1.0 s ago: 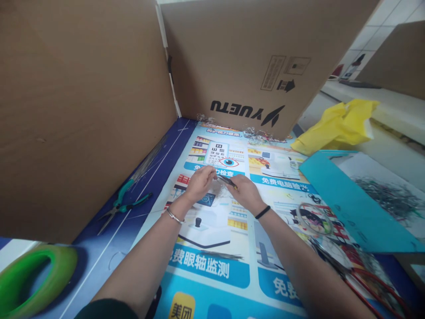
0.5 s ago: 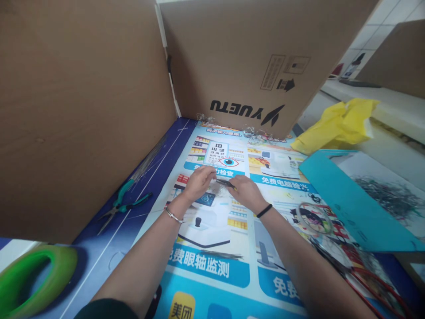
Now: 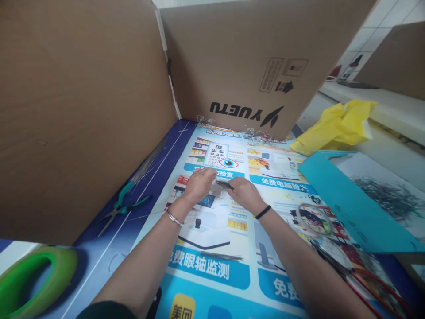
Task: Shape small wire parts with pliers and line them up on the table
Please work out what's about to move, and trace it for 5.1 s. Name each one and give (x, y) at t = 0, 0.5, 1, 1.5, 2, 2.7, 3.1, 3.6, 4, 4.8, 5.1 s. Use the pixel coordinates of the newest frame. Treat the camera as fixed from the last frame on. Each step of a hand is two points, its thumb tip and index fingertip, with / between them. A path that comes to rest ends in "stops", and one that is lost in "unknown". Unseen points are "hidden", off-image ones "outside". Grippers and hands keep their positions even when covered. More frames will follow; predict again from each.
small dark pliers: (226, 185) (226, 185) (226, 185) (226, 185) (228, 185) (234, 174) stops
small thin wire piece: (216, 181) (216, 181) (216, 181) (216, 180) (217, 180) (223, 180) stops
left hand: (212, 176)/(216, 177) (213, 177)/(216, 178) (213, 177)/(217, 179) (213, 177)/(216, 179) (213, 178)/(216, 179) (216, 178)/(220, 180) (218, 179)/(220, 180) (222, 180)/(223, 182) (221, 180)/(223, 182) (219, 181)/(221, 185) (219, 182)/(221, 185)
right hand: (229, 189)/(228, 187) (229, 189)/(228, 188) (227, 190)/(228, 188) (227, 188)/(229, 188) (232, 188)/(232, 188) (229, 180)/(231, 184) (230, 179)/(231, 182) stops

